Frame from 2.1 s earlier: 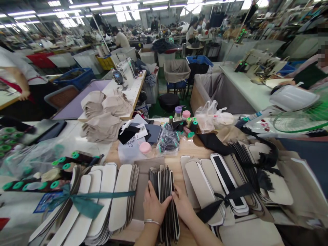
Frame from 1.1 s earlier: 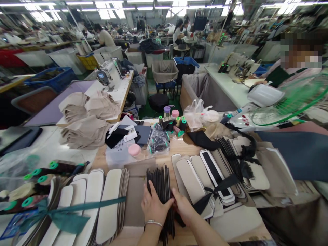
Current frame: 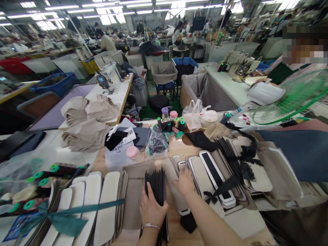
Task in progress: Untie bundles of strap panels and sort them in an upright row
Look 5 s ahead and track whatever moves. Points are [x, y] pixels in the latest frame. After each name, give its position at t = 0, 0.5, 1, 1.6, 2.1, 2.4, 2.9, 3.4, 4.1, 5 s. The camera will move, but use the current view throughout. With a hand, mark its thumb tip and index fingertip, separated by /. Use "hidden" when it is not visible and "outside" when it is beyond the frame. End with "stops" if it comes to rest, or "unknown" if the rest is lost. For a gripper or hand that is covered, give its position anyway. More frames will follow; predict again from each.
row of upright strap panels: [156, 202] [154, 202] [153, 203] [152, 205] [152, 205] [149, 207] [158, 201] [160, 198] [158, 199] [157, 199]
small bunch of beige strap panels: [178, 184] [175, 187] [173, 191] [163, 203] hidden hidden hidden hidden hidden hidden
beige white-edged strap panel: hidden hidden hidden [186, 206] [187, 217] [179, 199] [173, 208] [174, 198] stops
panel bundle with black strip on top: [216, 178] [216, 178] [216, 178] [216, 178] [216, 178] [216, 178] [216, 178] [216, 178] [219, 179] [246, 183]
left hand: [161, 200]/[147, 183] [159, 201]/[146, 184] [158, 201]/[145, 184] [162, 201]/[149, 185] [162, 205]/[152, 185] [161, 204]/[151, 185] [170, 200]/[155, 185] stops
right hand: [175, 181]/[179, 172] [170, 166]/[177, 159] [165, 178]/[170, 175] [166, 191]/[164, 191] [178, 191]/[181, 188] [179, 167]/[182, 165] [171, 183]/[171, 184] [273, 238]/[271, 232] [229, 185]/[231, 180] unknown

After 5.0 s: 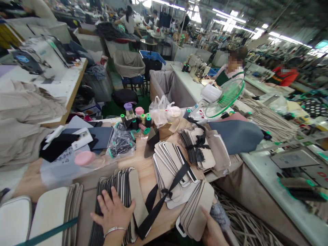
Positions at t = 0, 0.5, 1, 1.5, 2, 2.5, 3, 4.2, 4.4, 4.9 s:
row of upright strap panels: [116, 205] [121, 201] [121, 202] [119, 204] [117, 206] [109, 209] hidden [101, 215] [98, 218] [91, 225]
loose stack of long beige panels: hidden hidden hidden [193, 191] [191, 187] [182, 185] stops
panel bundle with black strip on top: [173, 169] [173, 169] [173, 169] [173, 169] [173, 169] [137, 164] [123, 159] [34, 207] [67, 220] [87, 215]
black fabric tie: [166, 194] [166, 194] [166, 194] [166, 194] [166, 194] [150, 192] [143, 191] [154, 194] stops

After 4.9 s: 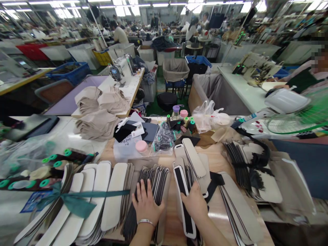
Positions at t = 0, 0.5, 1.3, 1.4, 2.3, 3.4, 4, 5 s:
row of upright strap panels: [149, 202] [150, 201] [152, 197] [154, 197] [155, 193] [157, 193] [153, 196] [157, 200]
panel bundle with black strip on top: [186, 200] [178, 195] hidden hidden hidden hidden hidden hidden
fanned bunch of beige panels: [192, 163] [192, 163] [192, 163] [194, 165] hidden [194, 169] [196, 163] [287, 187]
left hand: [157, 199]/[148, 181] [166, 204]/[165, 187] [181, 205]/[182, 186] [182, 206]/[185, 190] [190, 210]/[189, 195] [189, 211]/[189, 198] [188, 210]/[188, 200] [192, 188]/[192, 191]
right hand: [182, 193]/[189, 184] [174, 187]/[179, 179] [185, 184]/[181, 181] [194, 167]/[193, 164] unknown

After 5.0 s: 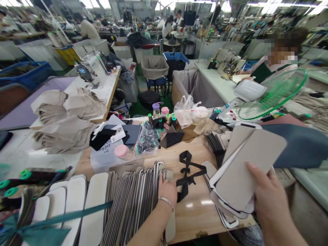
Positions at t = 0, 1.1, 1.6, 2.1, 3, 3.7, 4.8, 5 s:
row of upright strap panels: [139, 206] [145, 207] [136, 207] [138, 208] [147, 199] [148, 197] stops
fanned bunch of beige panels: [246, 169] [172, 201] [161, 198] hidden hidden hidden hidden hidden
left hand: [175, 186]/[176, 188] [133, 206]/[122, 194] [156, 205]/[156, 187] [159, 175]/[160, 168] [171, 198]/[173, 183] [171, 201]/[172, 185] [167, 198]/[171, 187] [167, 198]/[172, 188]
right hand: [250, 166]/[251, 161] [172, 195]/[176, 190] [162, 196]/[171, 183] [163, 200]/[170, 186] [175, 184]/[174, 179] [175, 190]/[176, 184] [173, 191]/[174, 189] [173, 192]/[174, 189]

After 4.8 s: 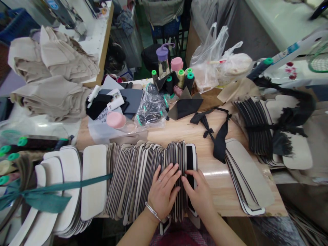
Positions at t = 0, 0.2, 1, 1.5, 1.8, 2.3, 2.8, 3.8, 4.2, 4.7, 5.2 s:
left hand: [175, 186]/[182, 173] [175, 186]/[182, 174] [176, 186]/[183, 175] [177, 186]/[181, 175] [177, 186]/[181, 176] [171, 186]/[176, 172] [172, 185]/[175, 170] [170, 186]/[176, 177] [171, 184]/[176, 173] [125, 176]/[114, 164] [119, 169]/[116, 165]
right hand: [185, 178]/[186, 174] [184, 178]/[186, 174] [185, 177]/[186, 174] [185, 177]/[186, 174] [184, 178]/[186, 174] [179, 178]/[184, 172] [181, 177]/[185, 172] [179, 178]/[184, 171] [181, 179]/[188, 160] [188, 180]/[184, 175] [185, 180]/[184, 176]

